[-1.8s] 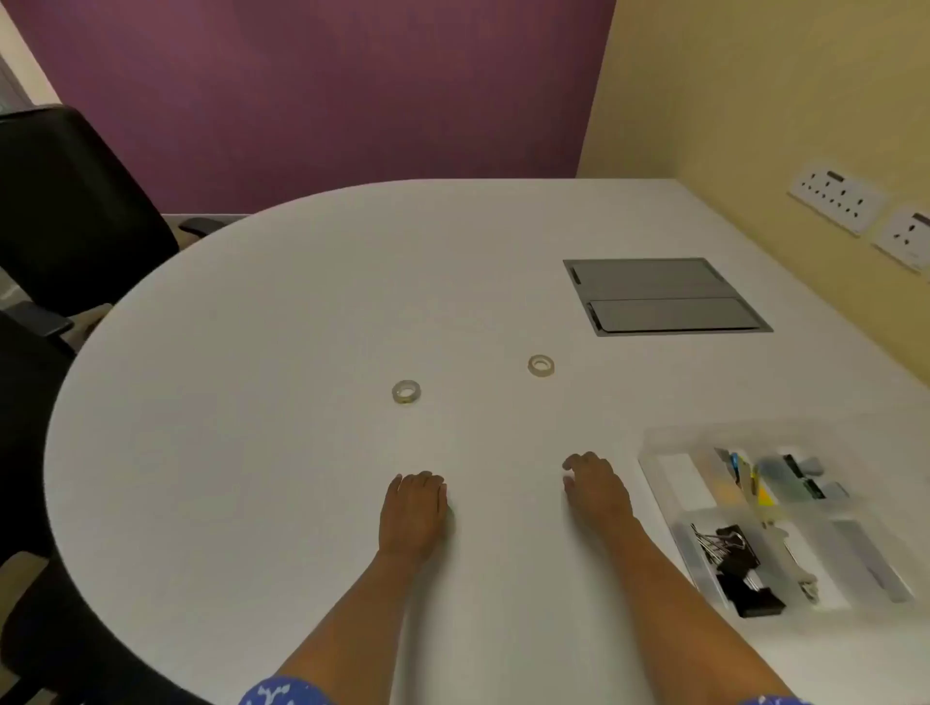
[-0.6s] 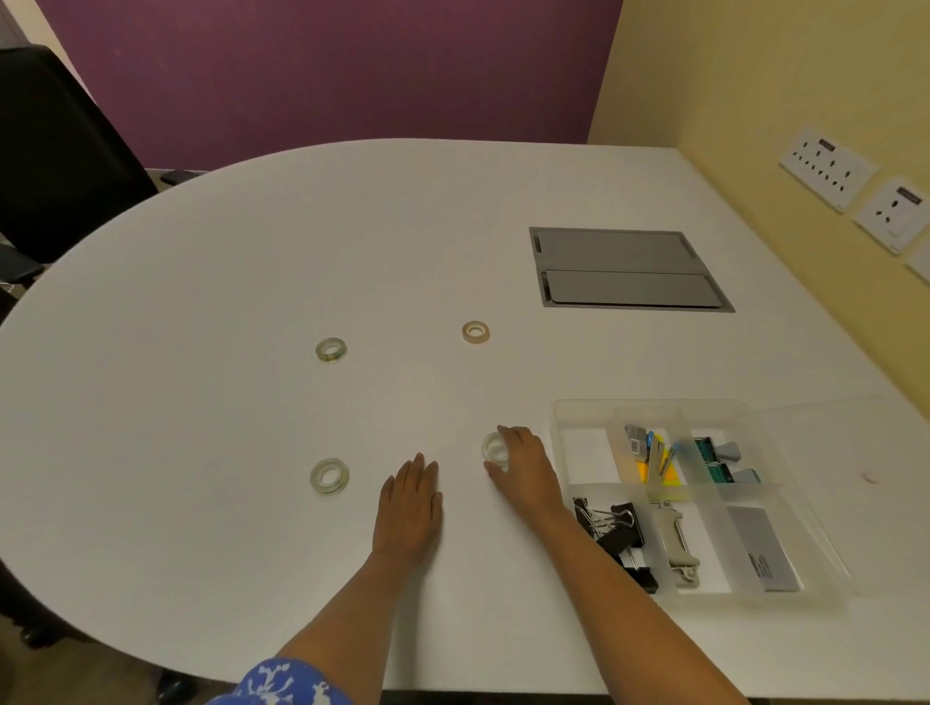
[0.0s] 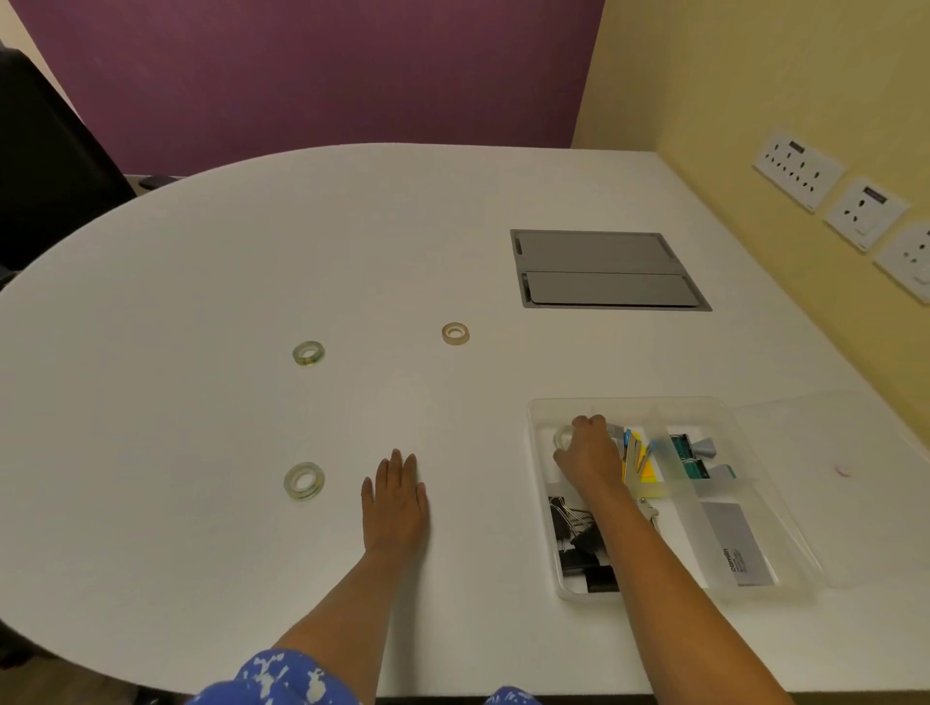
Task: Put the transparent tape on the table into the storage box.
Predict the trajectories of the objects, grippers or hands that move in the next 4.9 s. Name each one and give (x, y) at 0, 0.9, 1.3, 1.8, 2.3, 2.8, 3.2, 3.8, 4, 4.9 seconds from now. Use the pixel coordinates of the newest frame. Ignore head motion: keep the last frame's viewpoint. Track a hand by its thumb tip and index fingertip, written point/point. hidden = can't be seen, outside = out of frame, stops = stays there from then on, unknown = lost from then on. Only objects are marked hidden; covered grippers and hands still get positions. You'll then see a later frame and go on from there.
yellowish transparent tape roll: (455, 333) (455, 333) (455, 333) (455, 333) (453, 333) (463, 336) (508, 366) (558, 435) stops
left hand: (415, 480)/(407, 449) (416, 474)/(405, 441) (417, 467)/(407, 436) (418, 430)/(410, 403) (422, 390)/(416, 364) (421, 392)/(414, 365) (422, 431)/(411, 399) (425, 460)/(414, 428) stops
right hand: (562, 451)/(576, 426) (583, 448)/(568, 441) (547, 408)/(541, 395) (474, 370)/(475, 349) (452, 342)/(459, 326) (458, 341)/(469, 332) (498, 377)/(510, 342) (557, 447)/(559, 414) (555, 445)/(554, 415) (559, 437)/(559, 412)

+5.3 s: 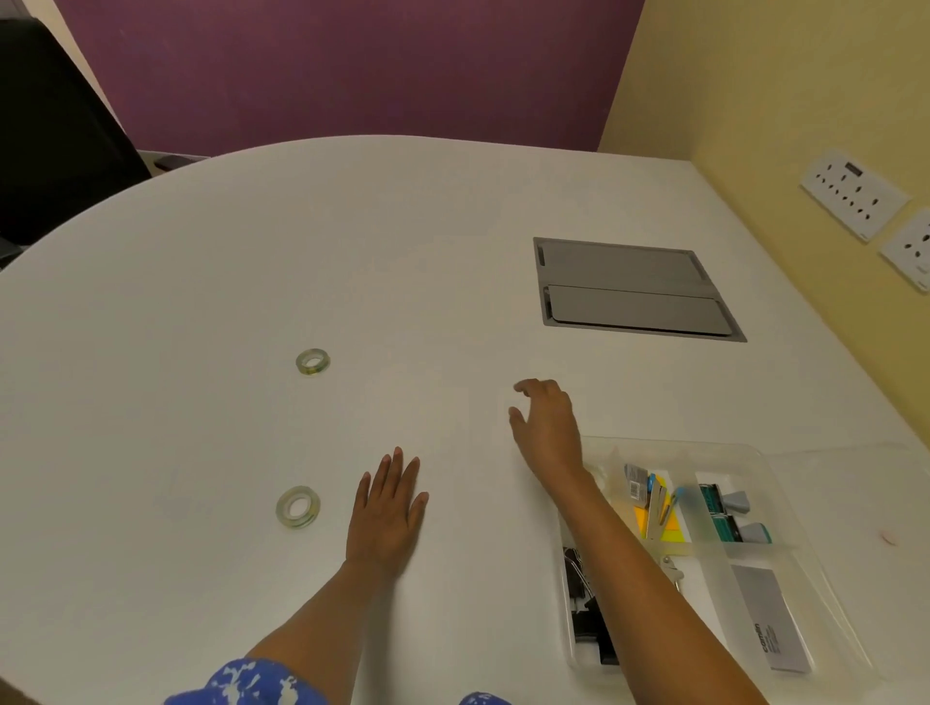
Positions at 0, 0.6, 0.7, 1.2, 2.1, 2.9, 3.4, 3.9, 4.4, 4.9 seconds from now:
greenish transparent tape roll: (312, 360) (312, 360) (312, 360) (310, 360) (384, 356) (563, 440) (566, 476) (565, 484) (568, 494) (571, 505)
left hand: (419, 489)/(410, 451) (356, 425)/(353, 398) (343, 419)/(343, 393) (322, 420)/(332, 395) (342, 429)/(344, 400) (410, 496)/(398, 457) (410, 510)/(400, 470) (406, 518)/(398, 476) (397, 529)/(392, 485) (365, 541)/(371, 501)
right hand: (514, 404)/(515, 382) (397, 368)/(400, 351) (379, 366)/(381, 349) (314, 368)/(311, 351) (372, 367)/(384, 334) (555, 455)/(564, 419) (571, 498)/(564, 464) (579, 493)/(561, 468) (539, 455)/(531, 433) (326, 483)/(330, 450)

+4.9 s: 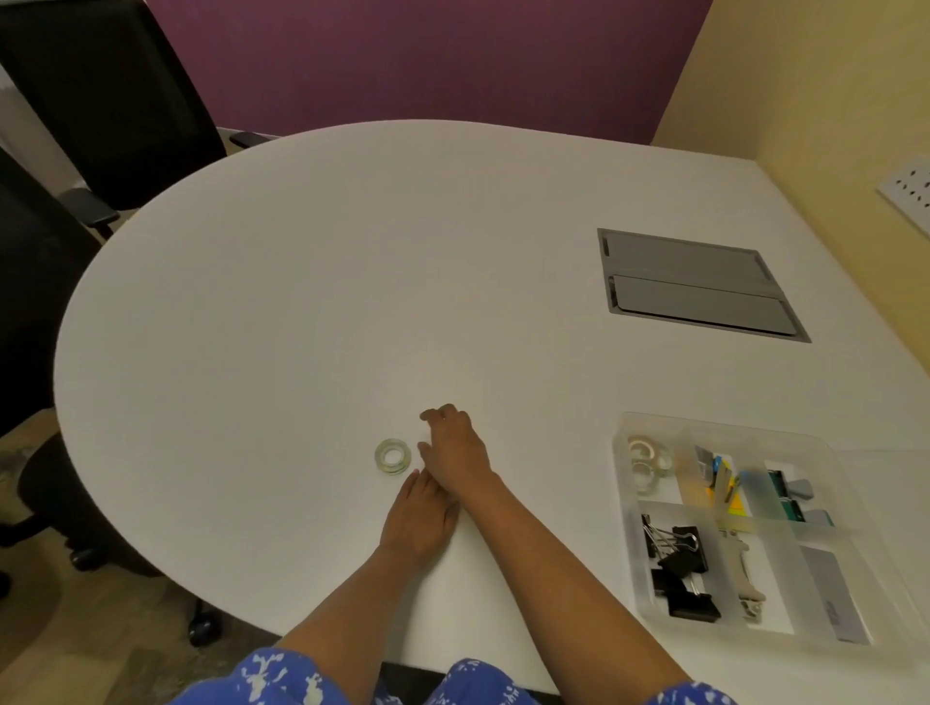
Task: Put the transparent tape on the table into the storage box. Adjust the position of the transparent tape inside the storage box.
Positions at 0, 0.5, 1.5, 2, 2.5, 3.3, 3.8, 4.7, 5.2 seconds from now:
clear tape roll: (392, 455) (477, 457) (663, 460) (664, 476) (669, 484) hidden hidden hidden hidden
left hand: (456, 490)/(458, 457) (447, 505)/(452, 461) (490, 503)/(487, 464) (527, 512)/(518, 474) (562, 480)/(557, 451) (652, 453)/(656, 447) (646, 453)/(645, 443) (641, 463)/(638, 451) (642, 461)/(632, 459)
right hand: (425, 436)/(426, 407) (378, 469)/(378, 447) (658, 473)/(666, 444) (670, 480)/(664, 452) (682, 458)/(675, 442) (678, 473)/(664, 462) (686, 467)/(665, 458) (679, 463)/(662, 455) (675, 475)/(655, 464)

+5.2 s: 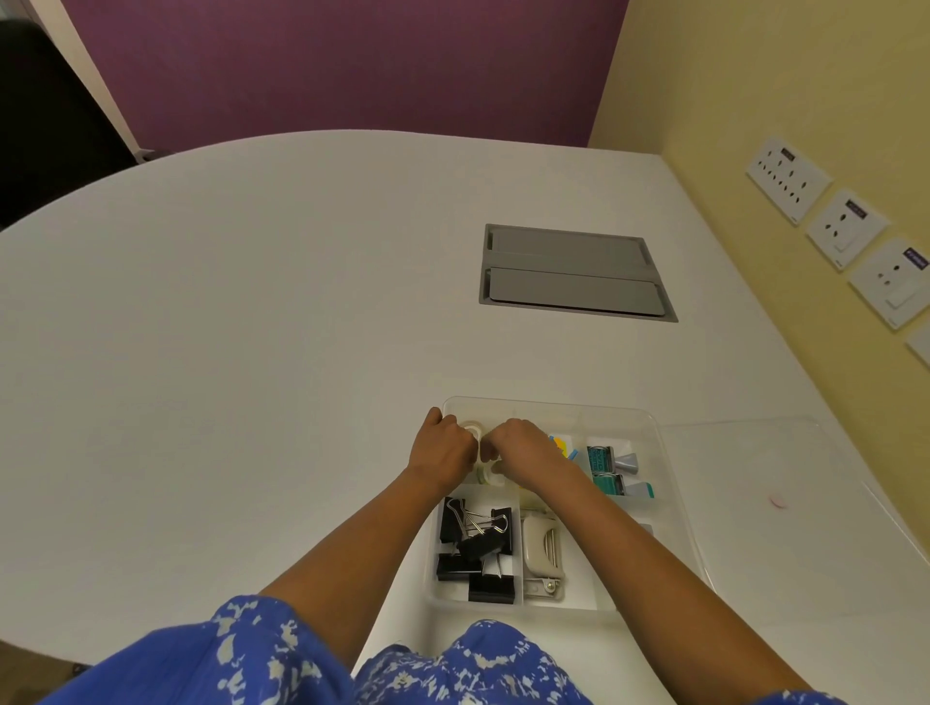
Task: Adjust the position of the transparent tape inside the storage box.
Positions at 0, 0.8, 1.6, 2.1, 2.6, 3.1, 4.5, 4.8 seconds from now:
left hand: (468, 445)/(466, 444) (467, 432)/(463, 435) (469, 429)/(466, 426) (467, 430)/(466, 429) (472, 434)/(470, 432) (478, 446)/(479, 417) (478, 444)/(476, 437) (471, 460)/(476, 443)
right hand: (495, 457)/(483, 448) (492, 435)/(497, 424) (494, 445)/(500, 430) (493, 441)/(497, 424) (492, 441)/(487, 435) (490, 433)/(494, 419) (487, 453)/(484, 439) (483, 470)/(483, 450)

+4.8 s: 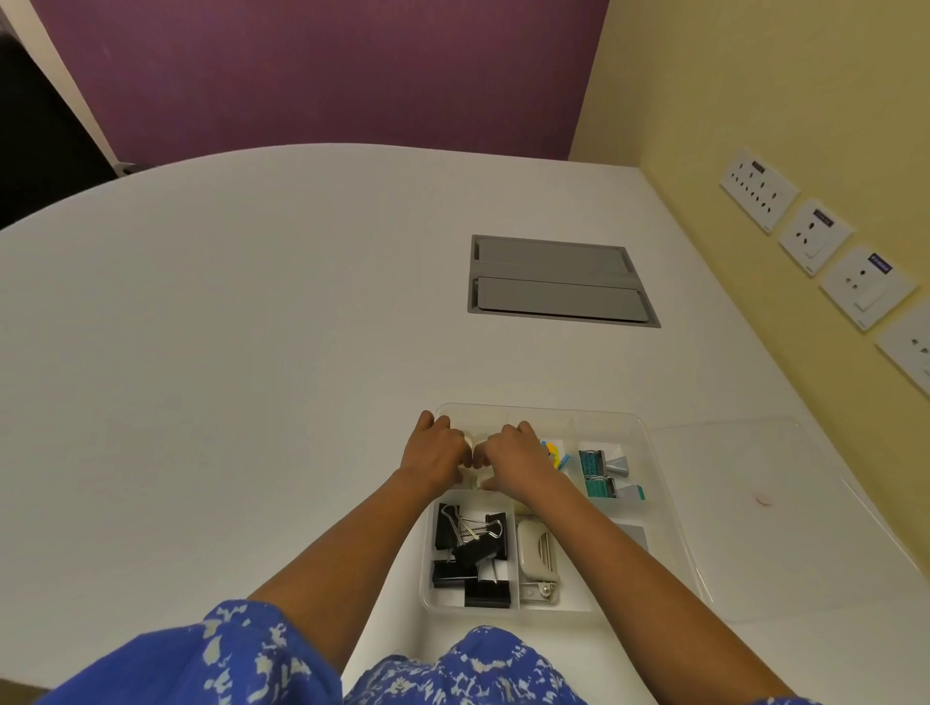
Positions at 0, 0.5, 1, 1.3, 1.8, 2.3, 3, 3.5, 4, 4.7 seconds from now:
left hand: (464, 467)/(469, 450) (468, 468)/(469, 453) (466, 455)/(468, 443) (461, 440)/(464, 431) (445, 436)/(462, 420) (459, 447)/(464, 440) (467, 449)/(466, 437) (460, 452)/(465, 448) (458, 435)/(471, 421) (467, 447)/(471, 429)
right hand: (477, 477)/(475, 457) (491, 460)/(485, 458) (492, 435)/(486, 424) (497, 432)/(491, 424) (497, 436)/(491, 431) (502, 439)/(493, 439) (495, 451)/(480, 453) (507, 430)/(486, 426) (500, 429)/(488, 421) (489, 445)/(482, 439)

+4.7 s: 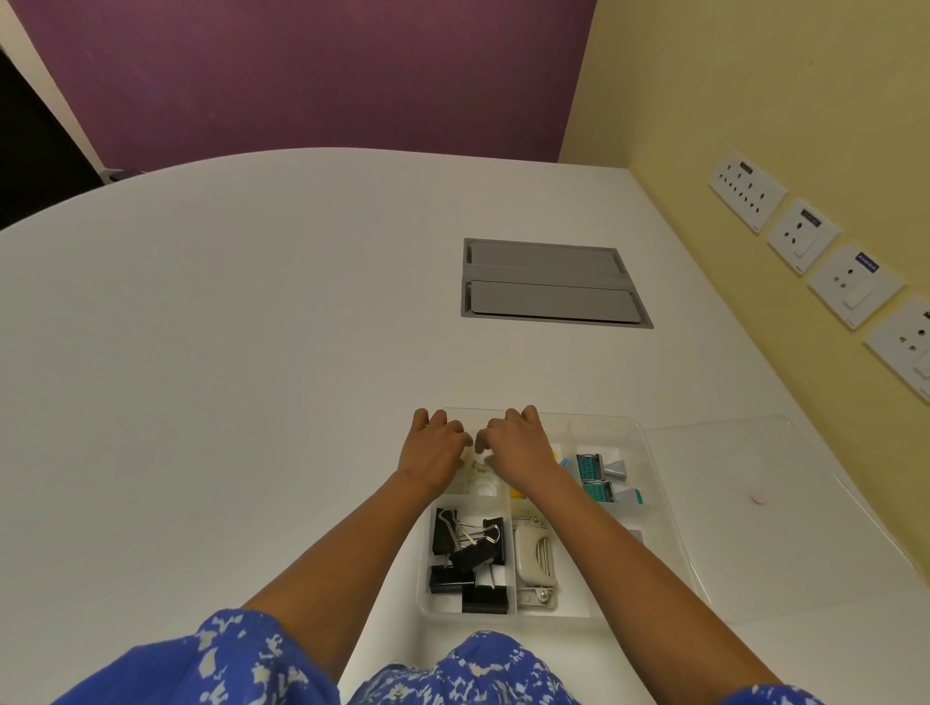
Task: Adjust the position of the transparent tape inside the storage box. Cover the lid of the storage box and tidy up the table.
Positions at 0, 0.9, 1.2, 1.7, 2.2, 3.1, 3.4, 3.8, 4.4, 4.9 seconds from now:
clear plastic storage box lid: (756, 503) (756, 503) (756, 503) (756, 503) (756, 503) (756, 503) (756, 503) (756, 503) (754, 506) (787, 452)
left hand: (463, 452)/(467, 434) (463, 449)/(466, 436) (462, 451)/(466, 436) (463, 449)/(466, 435) (438, 437)/(451, 415) (473, 477)/(479, 455) (583, 440)/(582, 419) (731, 481)/(720, 455) (713, 484)/(660, 472) (764, 373)/(747, 363)
right hand: (485, 450)/(479, 444) (500, 444)/(489, 441) (503, 444)/(491, 441) (502, 448)/(491, 446) (504, 433)/(495, 413) (554, 480)/(553, 441) (652, 460)/(656, 427) (803, 487)/(812, 459) (854, 519)/(864, 496) (864, 498)/(869, 503)

